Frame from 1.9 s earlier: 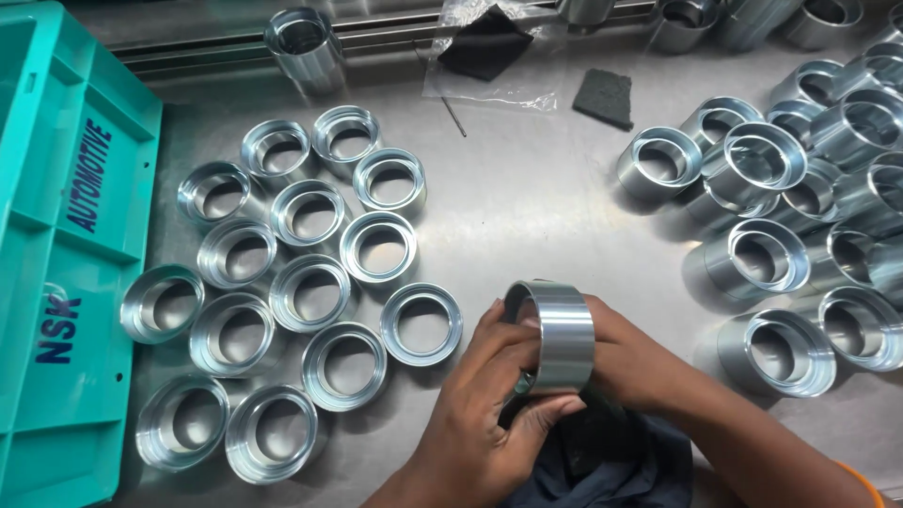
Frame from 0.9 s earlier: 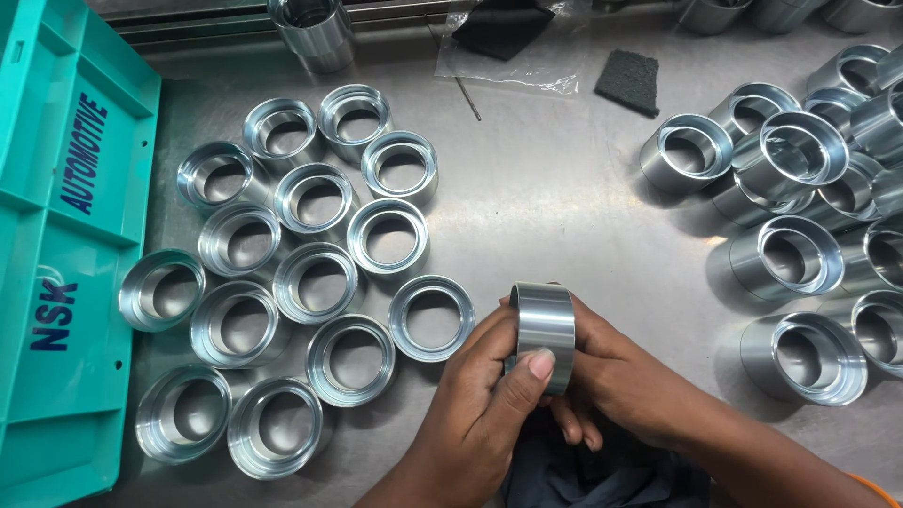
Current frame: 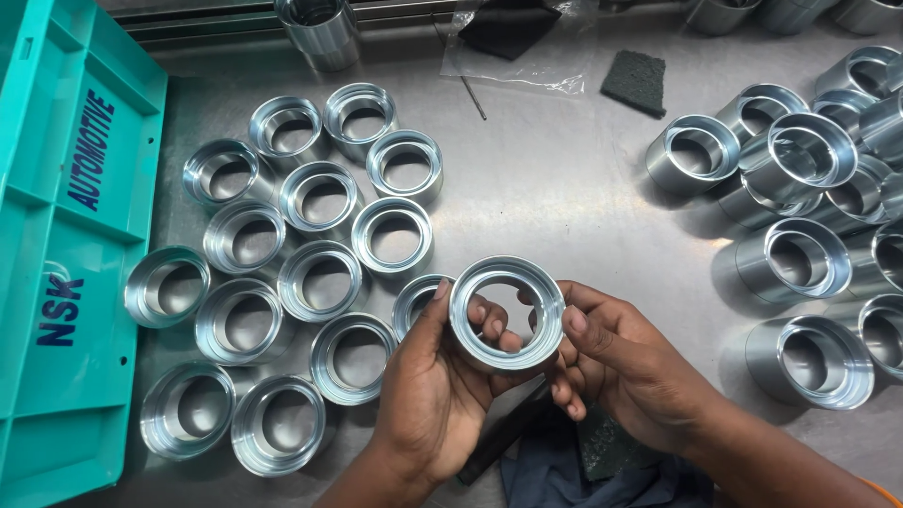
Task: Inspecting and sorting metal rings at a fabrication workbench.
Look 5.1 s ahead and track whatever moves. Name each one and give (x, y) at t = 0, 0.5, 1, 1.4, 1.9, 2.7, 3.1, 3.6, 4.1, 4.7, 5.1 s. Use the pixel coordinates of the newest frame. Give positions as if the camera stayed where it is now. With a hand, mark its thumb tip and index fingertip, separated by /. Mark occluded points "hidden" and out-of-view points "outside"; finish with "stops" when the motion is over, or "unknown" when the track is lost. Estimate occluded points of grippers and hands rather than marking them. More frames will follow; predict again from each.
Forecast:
shiny steel ring: (506, 313) (523, 316) (512, 320) (519, 352) (545, 395) (415, 343) (444, 365) stops
shiny steel ring: (422, 310) (422, 310) (422, 310) (422, 310) (422, 310) (468, 252) (466, 268) stops
shiny steel ring: (803, 157) (803, 157) (803, 157) (803, 157) (803, 157) (691, 161) (593, 303) (602, 332) (600, 348) (610, 372) (605, 373)
left hand: (433, 287)/(480, 322) (442, 293)/(497, 326) (423, 289)/(493, 264) (420, 291)/(518, 270) (601, 440)/(492, 245) (502, 308)/(538, 255) (610, 383)/(603, 348) (626, 413)/(603, 359) (636, 433)/(619, 372) (623, 455)/(613, 408) (617, 446)/(601, 402)
right hand: (571, 306)/(524, 309) (582, 294)/(526, 314) (517, 390)/(519, 342) (555, 450)/(511, 318) (670, 225)/(682, 193) (706, 218)/(705, 144) (590, 311)/(580, 262) (581, 318)/(555, 287) (584, 330)/(567, 286) (578, 353)/(578, 296) (573, 347)/(561, 300)

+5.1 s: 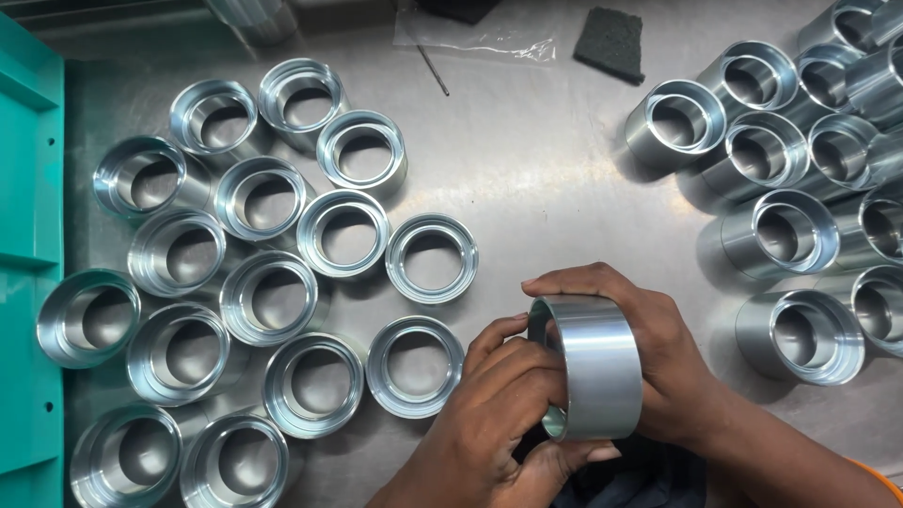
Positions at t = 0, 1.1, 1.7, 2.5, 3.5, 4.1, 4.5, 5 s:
shiny steel ring: (588, 367) (588, 357) (598, 377) (597, 373) (555, 302) (629, 69) (513, 309) (534, 301)
left hand: (607, 458)/(587, 409) (562, 441)/(580, 391) (585, 452)/(582, 410) (603, 436)/(580, 402) (569, 408)/(556, 361) (570, 375)/(570, 335) (573, 342)/(479, 264) (508, 292)/(518, 279)
right hand: (555, 351)/(540, 299) (608, 381)/(530, 291) (609, 280)/(544, 313) (612, 267)/(533, 306) (552, 313)/(513, 272) (596, 88)/(627, 34) (477, 337)/(461, 289) (468, 32)/(480, 11)

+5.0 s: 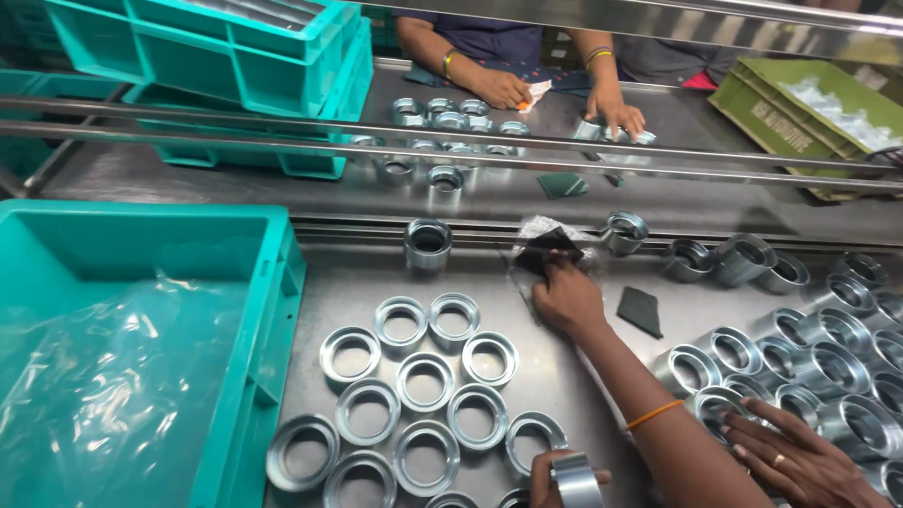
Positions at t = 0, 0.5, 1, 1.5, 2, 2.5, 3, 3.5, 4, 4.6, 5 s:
shiny steel ring: (576, 481) (587, 479) outside outside outside outside outside (616, 476) (618, 472) (609, 475) (567, 443)
left hand: (559, 465)/(566, 456) outside/(604, 464) outside/(622, 507) outside/(618, 507) outside/(616, 499) outside/(637, 481) outside/(644, 497) outside/(645, 482) outside/(622, 494) outside/(613, 482) (512, 432)/(558, 438)
right hand: (544, 273)/(549, 261) (680, 446)/(617, 432) outside outside outside (593, 434)/(587, 442) (609, 411)/(581, 406) (606, 485)/(570, 437) (603, 468)/(590, 423) (604, 468)/(594, 414) (615, 446)/(569, 438)

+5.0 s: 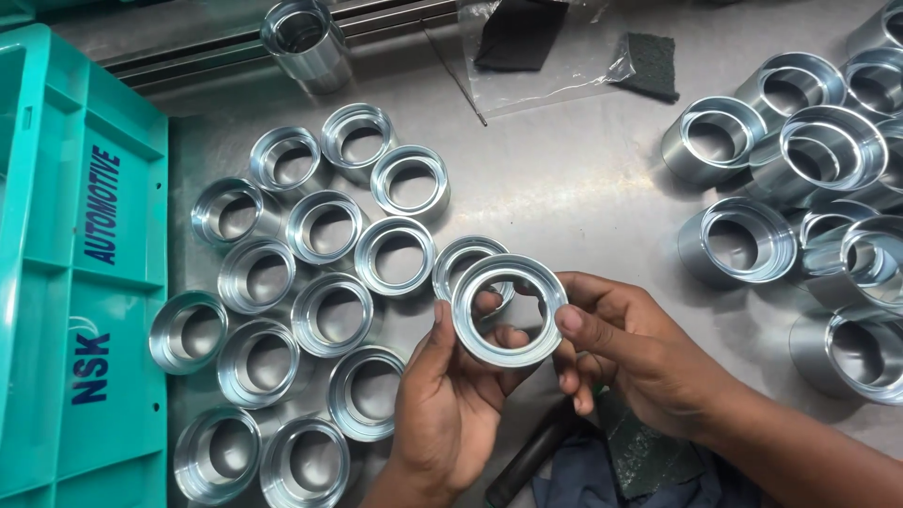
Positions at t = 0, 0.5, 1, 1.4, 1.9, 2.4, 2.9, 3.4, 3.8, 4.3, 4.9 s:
shiny steel ring: (445, 383) (445, 383) (445, 383) (445, 383) (445, 383) (365, 389) (390, 376) stops
shiny steel ring: (509, 310) (497, 335) (515, 398) (586, 427) (497, 320) (419, 311) (440, 311) stops
shiny steel ring: (864, 268) (864, 268) (864, 268) (864, 268) (864, 268) (832, 280) (577, 358) (584, 346) (582, 357) (552, 341) (509, 354)
left hand: (431, 311)/(494, 308) (400, 312)/(487, 269) (472, 384)/(455, 256) (642, 448)/(604, 328) (548, 341)/(538, 293) (477, 320)/(457, 271) (561, 382)/(592, 356) (611, 434)/(594, 388) (619, 441)/(593, 385) (576, 399)/(580, 375) (416, 329)/(479, 275)
right hand: (566, 310)/(523, 299) (538, 430)/(520, 375) outside/(519, 448) (739, 191)/(780, 171) (781, 230)/(865, 185) (756, 306)/(763, 213) (610, 343)/(567, 306) (578, 345)/(544, 294) (565, 364)/(532, 344) (583, 338)/(547, 287) (557, 402)/(545, 326)

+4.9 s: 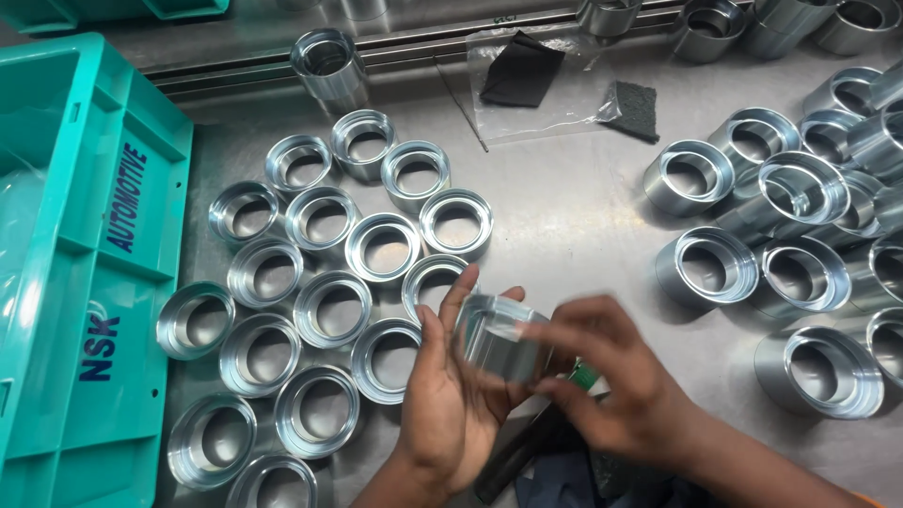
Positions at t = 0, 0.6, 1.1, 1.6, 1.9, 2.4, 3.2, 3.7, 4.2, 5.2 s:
shiny steel ring: (388, 361) (388, 361) (388, 361) (388, 361) (403, 356) outside (139, 389) (93, 424) (39, 464) hidden
shiny steel ring: (456, 223) (456, 223) (456, 223) (456, 223) (456, 223) (468, 242) (121, 313) (53, 364) stops
shiny steel ring: (436, 288) (436, 288) (436, 288) (483, 276) (430, 221) (472, 220) (60, 328) outside stops
shiny steel ring: (501, 340) (509, 380) (427, 364) (397, 327) (413, 340) outside (119, 382) (86, 403) (47, 427) hidden
shiny steel ring: (272, 485) (272, 485) (272, 485) (272, 485) (272, 485) (272, 485) (272, 485) (272, 485) (318, 451) outside
shiny steel ring: (317, 411) (317, 411) (317, 411) (317, 411) (317, 411) (317, 411) (317, 411) (311, 402) (415, 341) (391, 173)
shiny steel ring: (261, 354) (261, 354) (261, 354) (261, 354) (261, 354) (261, 354) (261, 354) (261, 354) (261, 354) (2, 202)
shiny steel ring: (382, 247) (382, 247) (382, 247) (382, 247) (382, 247) (382, 247) (382, 247) (382, 247) (382, 247) (364, 215)
left hand: (418, 308)/(478, 268) (440, 304)/(501, 282) (488, 364)/(390, 261) (428, 355)/(430, 300) (441, 373)/(444, 313) outside (139, 351)/(101, 325) (18, 436)/outside (370, 485)/(331, 472) outside/(7, 183)
right hand: (543, 381)/(536, 311) outside/(490, 399) (529, 360)/(496, 310) (504, 324)/(503, 297) (446, 272)/(448, 244) (465, 262)/(495, 248) outside (296, 410)/(264, 383) (408, 407)/(415, 373) (369, 237)/(391, 222)

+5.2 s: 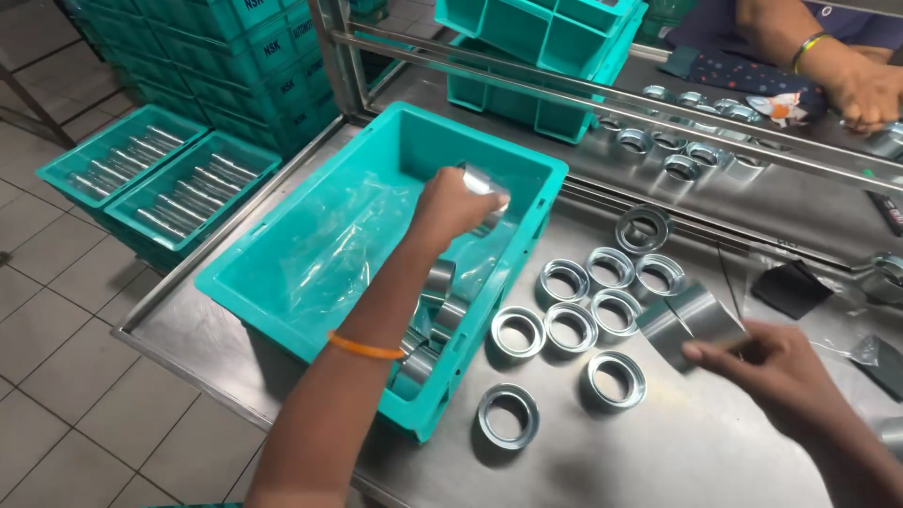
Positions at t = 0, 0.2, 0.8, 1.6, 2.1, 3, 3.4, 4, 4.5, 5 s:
shiny steel ring: (477, 188) (476, 233) (475, 292) (465, 270) (463, 271) (467, 267) (469, 268) (462, 262) (468, 257) (467, 256)
shiny steel ring: (708, 320) (612, 221) (510, 248) (497, 223) stops
shiny steel ring: (484, 214) (469, 251) (468, 304) (457, 285) (456, 285) (456, 283) (459, 284) (453, 276) stops
shiny steel ring: (672, 336) (585, 242) (501, 263) (489, 237) stops
shiny steel ring: (695, 314) (695, 314) (695, 314) (695, 314) (695, 314) (695, 314) (695, 314) (686, 379) (666, 358) (625, 352)
stacked steel rings: (642, 231) (642, 231) (642, 231) (655, 216) (658, 215) (657, 217) (657, 210) (658, 201) stops
left hand: (507, 207)/(492, 206) (493, 226)/(476, 229) (481, 275)/(470, 270) (494, 259)/(445, 261) (493, 262)/(439, 262) (490, 261)/(445, 259) (491, 260)/(446, 260) (486, 258)/(448, 260) (474, 261)/(428, 247) (472, 285)/(428, 255)
right hand: (691, 358)/(697, 354) (596, 267)/(596, 225) (482, 257)/(468, 235) (663, 194)/(667, 192) (665, 200)/(666, 191) (677, 210)/(678, 192) (659, 206)/(673, 190) (687, 369)/(693, 354) (648, 388)/(660, 382) (598, 387)/(614, 362)

